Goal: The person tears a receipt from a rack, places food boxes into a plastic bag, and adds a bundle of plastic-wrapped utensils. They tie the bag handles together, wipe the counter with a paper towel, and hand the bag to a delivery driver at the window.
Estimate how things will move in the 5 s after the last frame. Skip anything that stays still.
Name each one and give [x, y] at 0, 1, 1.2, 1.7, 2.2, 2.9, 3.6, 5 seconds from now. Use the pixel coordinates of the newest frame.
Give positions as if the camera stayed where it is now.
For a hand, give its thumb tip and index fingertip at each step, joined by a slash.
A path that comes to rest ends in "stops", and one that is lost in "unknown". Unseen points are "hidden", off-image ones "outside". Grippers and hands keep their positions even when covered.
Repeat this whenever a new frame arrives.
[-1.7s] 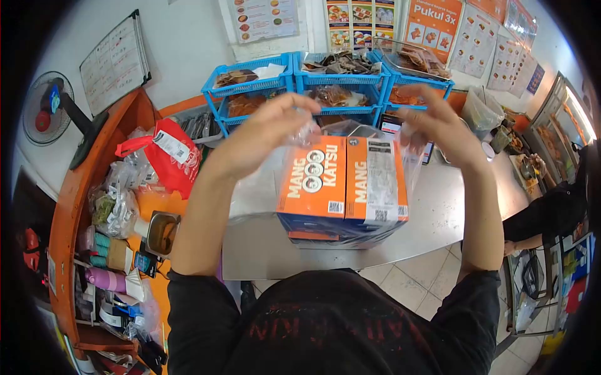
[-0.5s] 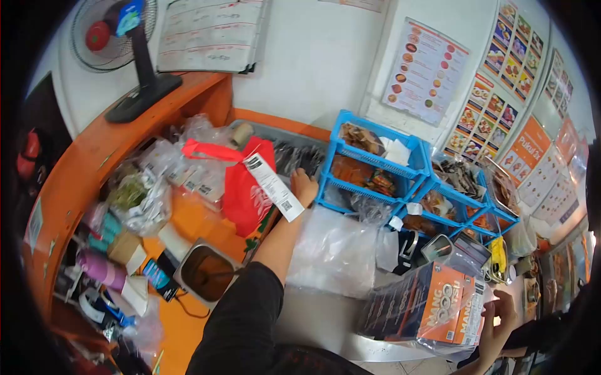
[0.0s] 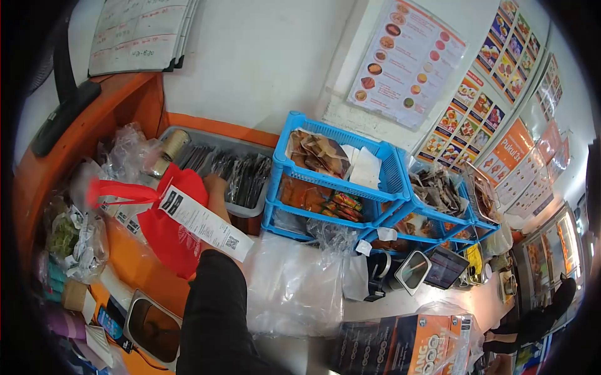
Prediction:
bundle of plastic-wrapped black utensils: [225, 171] [379, 316] outside outside outside outside outside outside
left hand: [221, 182]/[217, 179] [352, 340]/[345, 307] outside outside outside outside outside outside/[360, 373]
right hand: [499, 357]/[498, 355] outside/[499, 357] outside/[443, 351] outside outside outside outside outside

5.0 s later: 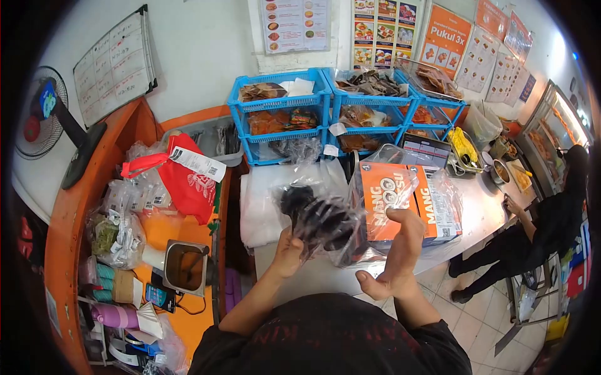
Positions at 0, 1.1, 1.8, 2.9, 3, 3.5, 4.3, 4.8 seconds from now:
bundle of plastic-wrapped black utensils: [317, 221] [319, 234] [320, 235] [325, 244] [324, 246] [313, 245] [383, 191] [499, 210]
left hand: [297, 242]/[319, 222] [292, 249]/[311, 224] [293, 247]/[319, 224] [318, 258]/[314, 234] [319, 259]/[316, 236] [295, 238]/[302, 238] [212, 129]/[200, 132] [415, 241]/[416, 211]
right hand: [358, 269]/[406, 215] [353, 276]/[359, 246] [350, 262]/[351, 244] [348, 273]/[355, 247] [350, 275]/[354, 250] [323, 289]/[321, 243] [405, 204]/[432, 191] [513, 226]/[533, 232]

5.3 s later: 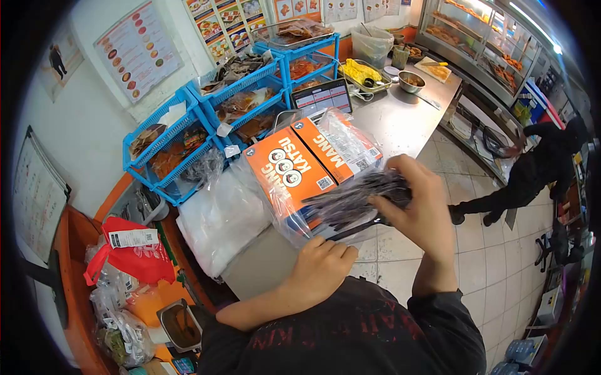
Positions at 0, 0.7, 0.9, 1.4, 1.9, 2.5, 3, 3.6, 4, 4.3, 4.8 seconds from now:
clear plastic bag with orange food boxes: [310, 178] [313, 172] [311, 180] [309, 180] [312, 196] [307, 207] [304, 199] [304, 202] [310, 201] stops
bundle of plastic-wrapped black utensils: [362, 197] [338, 223] [368, 238] [368, 238] [356, 237] [343, 235] [342, 235] [341, 235] [341, 235] [342, 248] [344, 255]
thin white zip tie: hidden hidden hidden hidden hidden hidden hidden [292, 120] [341, 120] [326, 152] [331, 149]
left hand: [346, 258]/[346, 255] [354, 259]/[350, 257] [314, 211]/[311, 185] [267, 210]/[274, 188] [278, 151]/[285, 140] [293, 187]/[310, 168] [303, 180]/[303, 182] [300, 189]/[308, 173] [287, 181]/[302, 166] stops
right hand: [381, 196]/[392, 169] [336, 229]/[341, 200] [351, 150]/[367, 124] [326, 117]/[325, 117] [285, 172]/[308, 142] [323, 154]/[325, 132] [280, 128]/[282, 128] [288, 105]/[290, 106] [352, 110]/[354, 112] [343, 145]/[344, 146] [363, 131]/[362, 127]

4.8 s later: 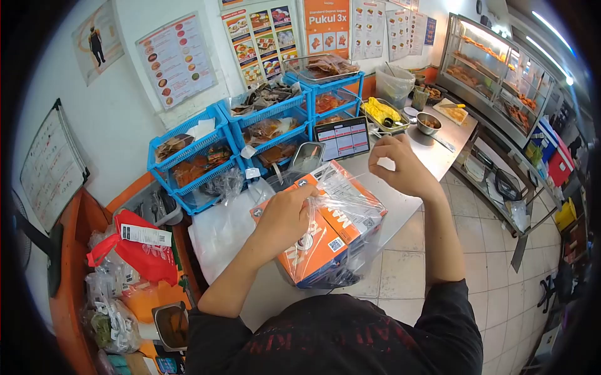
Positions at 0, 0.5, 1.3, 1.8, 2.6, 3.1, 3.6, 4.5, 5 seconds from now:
clear plastic bag with orange food boxes: [321, 227] [321, 226] [312, 237] [314, 230] [312, 225] stops
thin white zip tie: [346, 182] [349, 180] [330, 191] [317, 198] [318, 197] [318, 198] [319, 198] [316, 199] [321, 203]
left hand: [306, 203]/[315, 192] [308, 203]/[315, 194] [306, 186]/[317, 161] [314, 195]/[301, 183] [309, 202]/[313, 196] [311, 200]/[315, 195] [317, 197]/[318, 190] [314, 203]/[310, 201] [321, 213]/[316, 209]
right hand: [375, 168]/[375, 165] [383, 160]/[383, 157] [322, 179]/[328, 178] [326, 193]/[323, 191] [325, 195]/[325, 192] [325, 197]/[324, 193] [325, 197]/[323, 195] [330, 198]/[334, 191] [324, 198]/[322, 212]

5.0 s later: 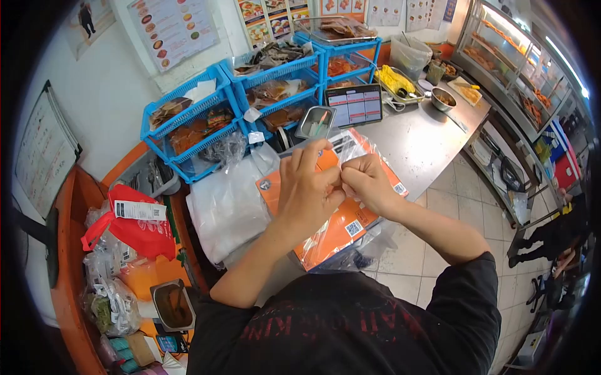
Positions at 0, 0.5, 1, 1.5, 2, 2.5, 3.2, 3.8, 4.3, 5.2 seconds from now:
clear plastic bag with orange food boxes: [331, 204] [334, 205] [333, 206] [324, 199] [335, 195] [311, 224] [322, 206] [318, 213] [310, 218] [304, 220]
steel sauce pan with ladle: [173, 307] [173, 307] [173, 307] [173, 307] [173, 307] [173, 307] [173, 307] [168, 317] outside outside
thin white zip tie: [341, 180] [334, 182] [335, 192] [338, 185] [339, 183] hidden hidden hidden hidden hidden
left hand: [338, 190]/[334, 186] [313, 172]/[309, 162] [273, 191]/[275, 187] [295, 203]/[293, 192] [278, 201]/[274, 191] [265, 246]/[254, 230] [148, 319]/[155, 319] [178, 320]/[186, 315] outside/[200, 371] unknown
right hand: [343, 173]/[339, 190] [372, 131]/[382, 135] [321, 198]/[349, 184] [350, 174]/[346, 158] [352, 194]/[365, 191] [316, 199]/[327, 188] [339, 152]/[349, 154] [329, 153]/[346, 152] [319, 168]/[341, 158] unknown

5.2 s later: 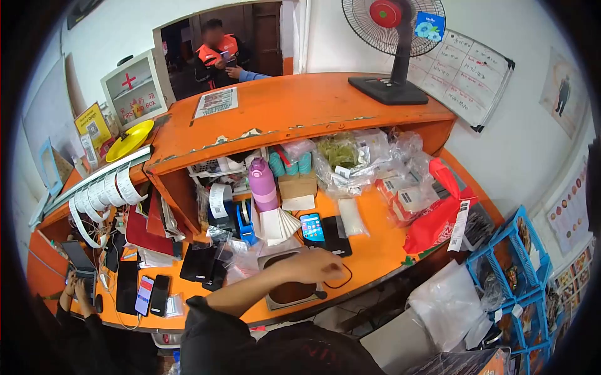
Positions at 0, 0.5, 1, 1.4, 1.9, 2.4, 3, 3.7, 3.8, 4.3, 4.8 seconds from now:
white paper towel: [299, 203] [299, 203] [299, 203] [299, 203] [304, 204] [321, 199] [399, 310] [357, 220] [358, 219] [336, 214] [290, 210]
long white plastic packet: [352, 217] [352, 217] [352, 217] [352, 217] [352, 217] [352, 217] [352, 217] [343, 204] [344, 203] [328, 199] [284, 220]

